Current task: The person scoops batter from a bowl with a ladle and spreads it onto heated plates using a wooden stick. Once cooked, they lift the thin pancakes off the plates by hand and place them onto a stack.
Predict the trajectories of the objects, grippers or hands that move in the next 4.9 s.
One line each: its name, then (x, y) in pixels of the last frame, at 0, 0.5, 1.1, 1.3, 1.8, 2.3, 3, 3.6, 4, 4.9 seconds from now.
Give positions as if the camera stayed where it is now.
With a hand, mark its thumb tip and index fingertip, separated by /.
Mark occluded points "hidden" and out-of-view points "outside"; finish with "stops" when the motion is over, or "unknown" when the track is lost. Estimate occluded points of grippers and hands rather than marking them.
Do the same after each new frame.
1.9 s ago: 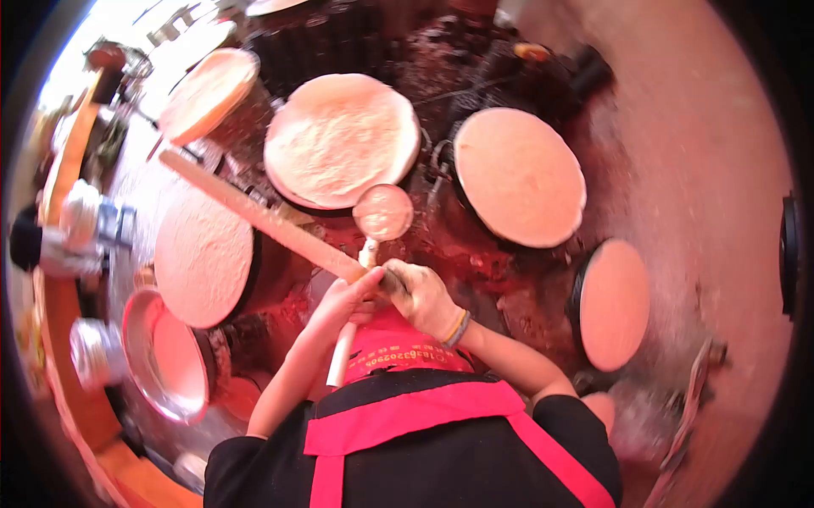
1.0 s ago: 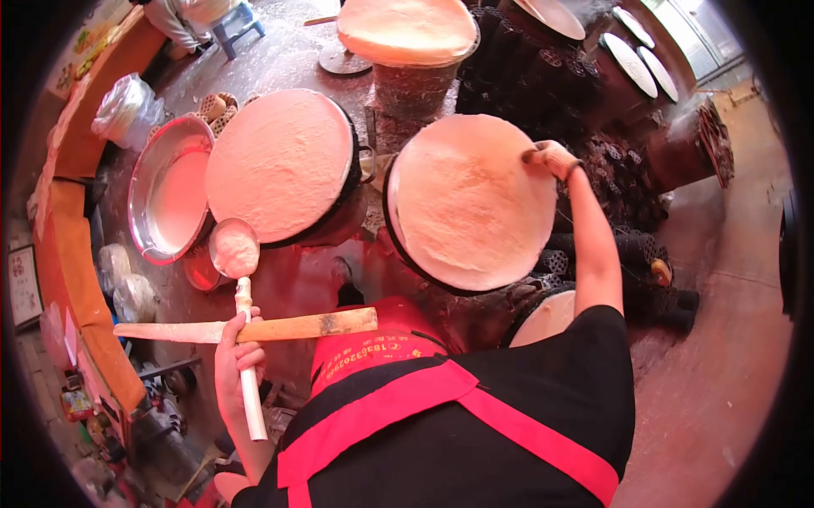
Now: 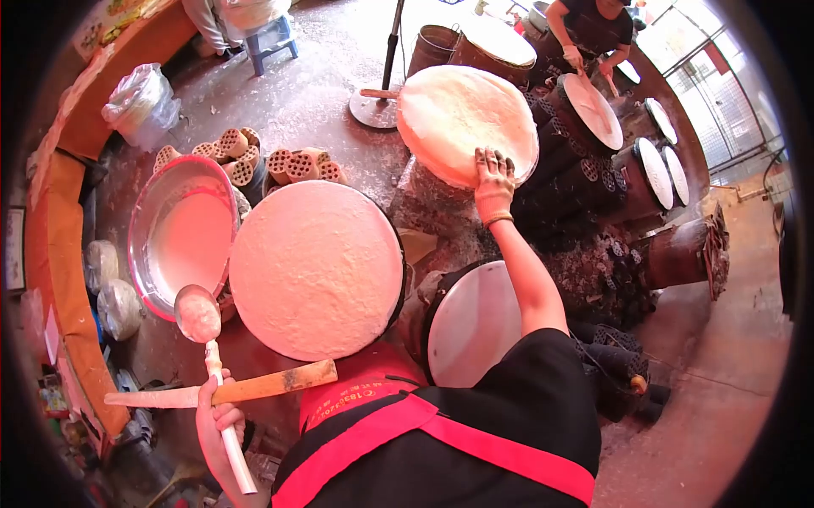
metal ladle with pale handle: (200, 320) (191, 293) (147, 268) (153, 255) (160, 227) (175, 199) (97, 200) (52, 257) (107, 283) (560, 439)
long flat wooden stick: (226, 391) (168, 355) (185, 211) (160, 223) (199, 278) (199, 264) (148, 252) (121, 274) (277, 360) (561, 439)
left hand: (208, 378)/(219, 372) (188, 331)/(205, 330) (155, 272)/(155, 272) (158, 252)/(160, 254) (159, 264)/(160, 265) (173, 216)/(174, 211) (110, 225)/(111, 220) (58, 271)/(58, 278) (117, 314)/(115, 318) (530, 435)/(541, 428)
right hand: (486, 176)/(482, 148) (224, 352)/(201, 327) (187, 211)/(195, 205) (166, 220)/(171, 217) (204, 334)/(213, 316) (195, 276)/(208, 271) (176, 303)/(163, 269) (166, 317)/(141, 301) (295, 442)/(296, 434) (532, 473)/(543, 455)

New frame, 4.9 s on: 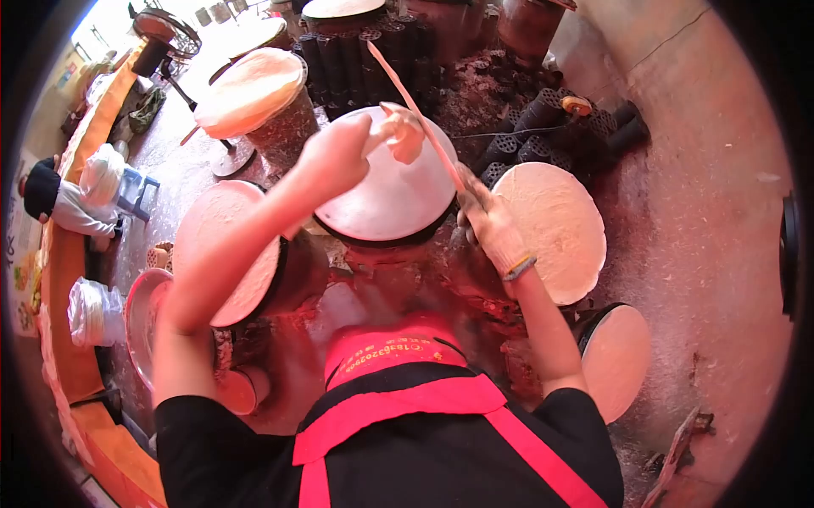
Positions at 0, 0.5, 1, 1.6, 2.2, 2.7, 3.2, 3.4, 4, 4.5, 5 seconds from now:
metal ladle with pale handle: (399, 128) (430, 86) (303, 71) (254, 213) (260, 231) (269, 257) (256, 255) (253, 249) (275, 235) (255, 228) (201, 280)
long flat wooden stick: (432, 140) (449, 187) (405, 176) (389, 188) (382, 175) (394, 177) (399, 166) (395, 143) (416, 190) (415, 260) (308, 215)
left hand: (355, 148)/(359, 136) (423, 136)/(415, 138) (320, 146)/(309, 158) (277, 266)/(280, 269) (299, 274)/(304, 272) (322, 286)/(318, 278) (311, 283)/(307, 276) (309, 277)/(306, 271) (321, 281)/(321, 275) (272, 288)/(279, 282) (227, 333)/(227, 320)
right hand: (460, 195)/(458, 175) (446, 250)/(454, 234) (405, 189)/(409, 179) (394, 205)/(398, 195) (393, 186)/(391, 180) (432, 194)/(421, 190) (453, 174)/(440, 175) (432, 158)/(422, 157) (476, 201)/(463, 198) (439, 302)/(435, 290) (302, 233)/(298, 238)

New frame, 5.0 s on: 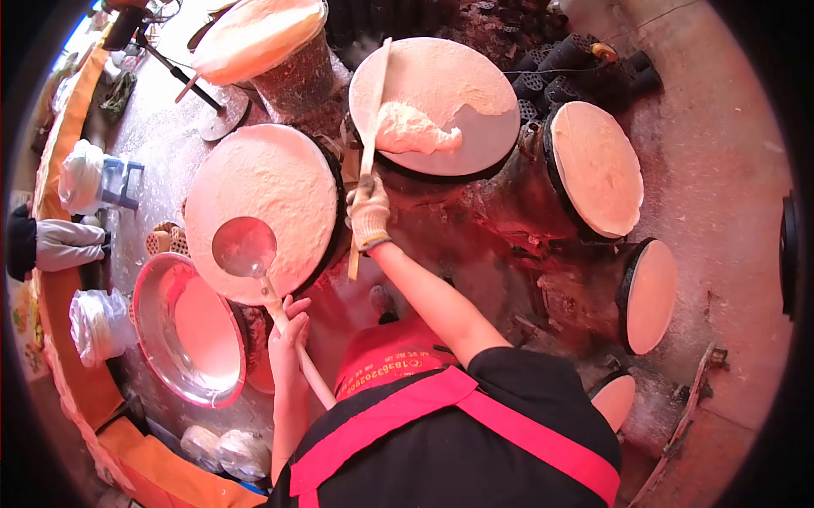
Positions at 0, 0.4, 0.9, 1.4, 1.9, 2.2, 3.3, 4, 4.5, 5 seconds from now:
metal ladle with pale handle: (247, 251) (278, 234) (323, 204) (411, 164) (457, 155) (455, 155) (430, 135) (466, 171) (454, 129) (439, 84)
long flat wooden stick: (369, 152) (449, 171) (482, 179) (523, 147) (511, 150) (510, 147) (491, 155) (532, 106) (560, 86) (626, 22)
thin round pancake: (596, 168) (596, 168) (596, 168) (596, 168) (596, 168) (596, 168) (596, 168) (596, 168) (596, 168) (612, 109)
left hand: (300, 314)/(289, 296) (331, 305)/(330, 288) (377, 281)/(376, 264) (458, 239)/(453, 231) (469, 213)/(469, 216) (456, 211)/(457, 217) (415, 180)/(418, 190) (442, 220)/(457, 228) unknown
right hand: (365, 173)/(356, 181) (448, 194)/(449, 185) (493, 205)/(486, 194) (544, 166)/(528, 159) (515, 172)/(507, 162) (517, 173)/(509, 165) (503, 198)/(500, 183) (554, 167)/(560, 160) (587, 147)/(586, 152) (616, 39)/(614, 49)

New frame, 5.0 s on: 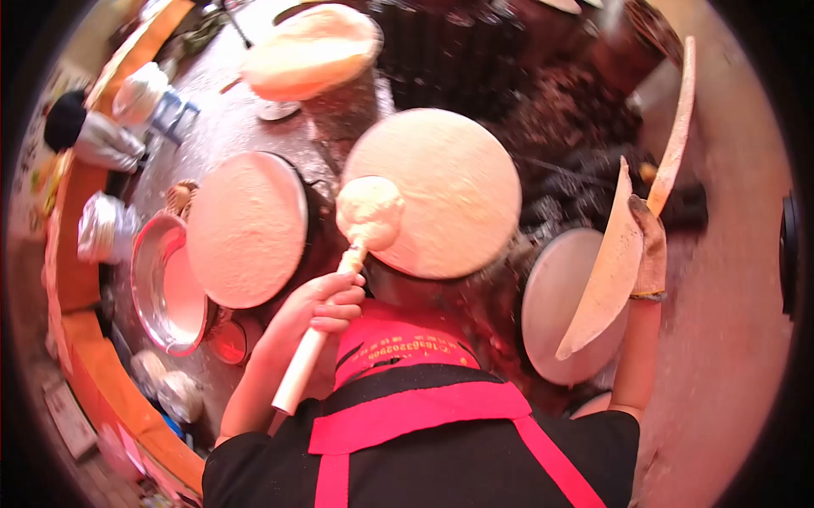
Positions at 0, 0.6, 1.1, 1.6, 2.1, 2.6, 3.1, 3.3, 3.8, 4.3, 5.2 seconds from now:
metal ladle with pale handle: (368, 220) (177, 156) (182, 147) (554, 298) (644, 374) (713, 308) (578, 283) (532, 270) (490, 278) (499, 323) (495, 357)
long flat wooden stick: (664, 178) outside (386, 45) (620, 337) (601, 414) (607, 370) (604, 351) (613, 333) (596, 340) (606, 343) (614, 340)
thin round pancake: (608, 267) outside (312, 50) stops
left hand: (344, 273)/(355, 279) (174, 194)/(178, 196) (178, 190)/(179, 194) (497, 314)/(491, 314) (620, 370)/(623, 363) (675, 342)/(671, 343) (545, 351)/(532, 355) (504, 344)/(497, 342) (469, 351)/(467, 348) (490, 383)/(484, 388) (492, 414)/(487, 404)
right hand: (638, 198)/(629, 209) outside (360, 58)/(371, 68) (592, 402)/(585, 380) (578, 447)/(586, 433) (593, 385)/(595, 373) (595, 354)/(600, 348) (605, 339)/(603, 333) (588, 352)/(593, 342) (601, 365)/(601, 351) (615, 361)/(608, 348)

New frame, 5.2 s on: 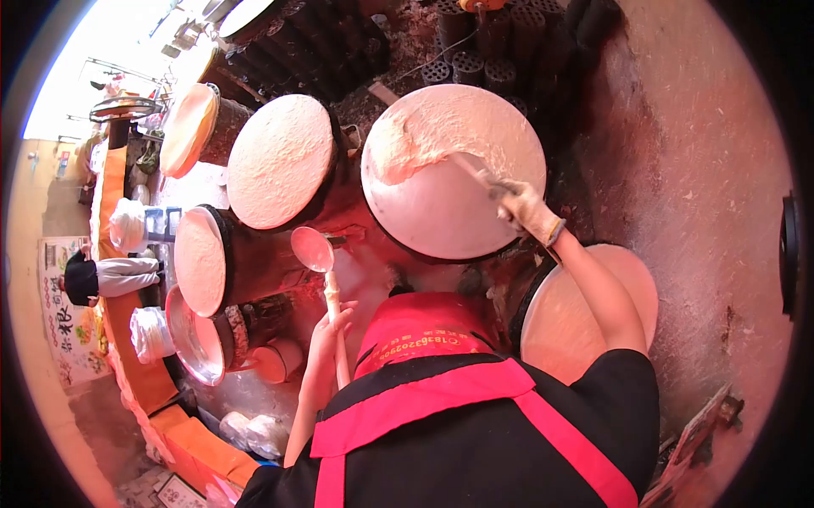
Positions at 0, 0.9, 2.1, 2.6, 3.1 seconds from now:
metal ladle with pale handle: (314, 253) (270, 242) (283, 254) (327, 252) (321, 231)
long flat wooden stick: (473, 170) (374, 232) (443, 274) (502, 244) (478, 240)
left hand: (348, 311)/(352, 305) (273, 301)/(281, 291) (297, 315)/(304, 303) (335, 322)/(341, 313) (319, 297)/(319, 294)
right hand: (492, 194)/(484, 185) (353, 280)/(376, 262) (439, 305)/(449, 286) (507, 280)/(508, 264) (456, 268)/(473, 252)

